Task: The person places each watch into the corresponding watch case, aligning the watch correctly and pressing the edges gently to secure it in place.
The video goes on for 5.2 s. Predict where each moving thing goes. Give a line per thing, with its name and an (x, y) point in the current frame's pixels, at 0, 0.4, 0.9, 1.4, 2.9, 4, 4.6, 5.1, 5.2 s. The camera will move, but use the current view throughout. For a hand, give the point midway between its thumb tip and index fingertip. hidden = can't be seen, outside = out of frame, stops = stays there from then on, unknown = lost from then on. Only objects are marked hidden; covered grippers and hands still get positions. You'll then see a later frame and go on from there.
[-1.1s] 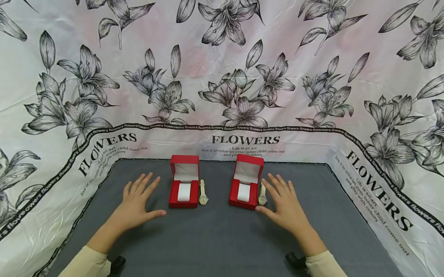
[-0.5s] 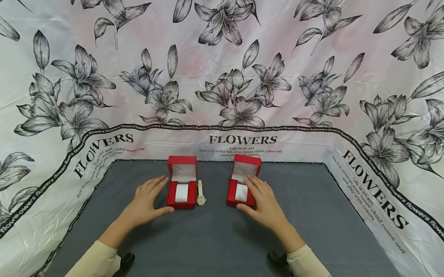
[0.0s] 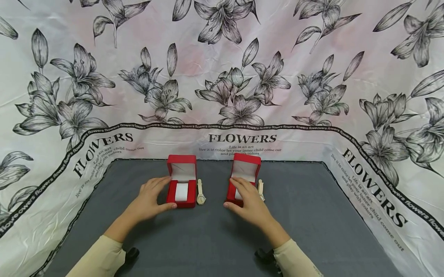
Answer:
right hand: (231, 191) (224, 191) (219, 193) (214, 192) (206, 196) (206, 192) (209, 190) stops

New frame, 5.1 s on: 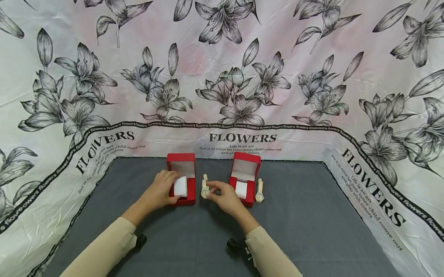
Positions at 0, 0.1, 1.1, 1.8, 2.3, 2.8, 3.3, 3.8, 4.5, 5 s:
cream-strapped wristwatch: (205, 192) (206, 191) (216, 193) (224, 198) (226, 200) (227, 200) (225, 201) (221, 204) (217, 209) (216, 210)
white watch cushion: (180, 187) (180, 186) (184, 190) (187, 199) (192, 206) (197, 207) (199, 209) (202, 209) (207, 213) (208, 213)
left hand: (184, 186) (184, 186) (188, 189) (191, 199) (196, 205) (201, 206) (204, 208) (204, 208) (210, 212) (210, 212)
right hand: (210, 189) (210, 188) (220, 190) (228, 195) (231, 197) (231, 197) (230, 197) (225, 200) (221, 204) (220, 205)

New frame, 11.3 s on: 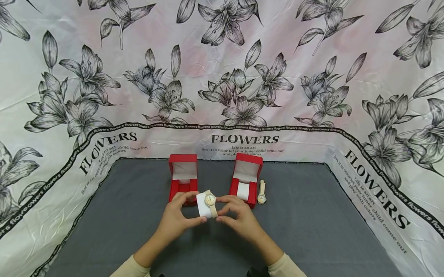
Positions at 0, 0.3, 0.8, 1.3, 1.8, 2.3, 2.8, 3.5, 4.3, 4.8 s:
cream-strapped wristwatch: (210, 200) (214, 206) (215, 209) (215, 211) (214, 212) (214, 213) (213, 213) stops
white watch cushion: (206, 205) (209, 209) (210, 211) stops
left hand: (208, 205) (210, 209) (211, 211) stops

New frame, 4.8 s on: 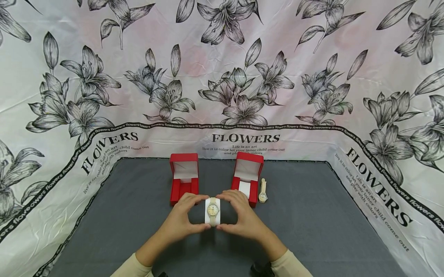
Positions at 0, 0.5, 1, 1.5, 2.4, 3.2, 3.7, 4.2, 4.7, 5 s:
cream-strapped wristwatch: (212, 210) (212, 209) (212, 208) (207, 204) (190, 192) (184, 184) stops
white watch cushion: (212, 212) (212, 210) (212, 210) (207, 206) (190, 195) (184, 187) stops
left hand: (214, 211) (213, 210) (213, 210) (208, 206) (191, 193) (186, 185) stops
right hand: (220, 211) (221, 209) (221, 209) (216, 205) (200, 193) (193, 185) stops

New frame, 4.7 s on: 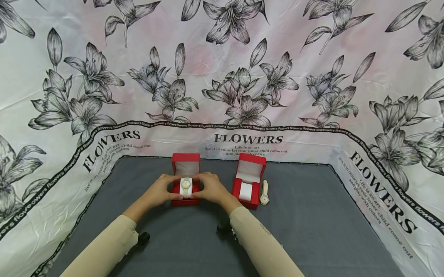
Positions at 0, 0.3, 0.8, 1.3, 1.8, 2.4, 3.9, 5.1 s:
left hand: (187, 186) (187, 186) (188, 186) (188, 187) (188, 187) (188, 186) (174, 176) (175, 159)
right hand: (194, 186) (194, 186) (195, 186) (194, 185) (194, 186) (195, 185) (204, 176) (205, 160)

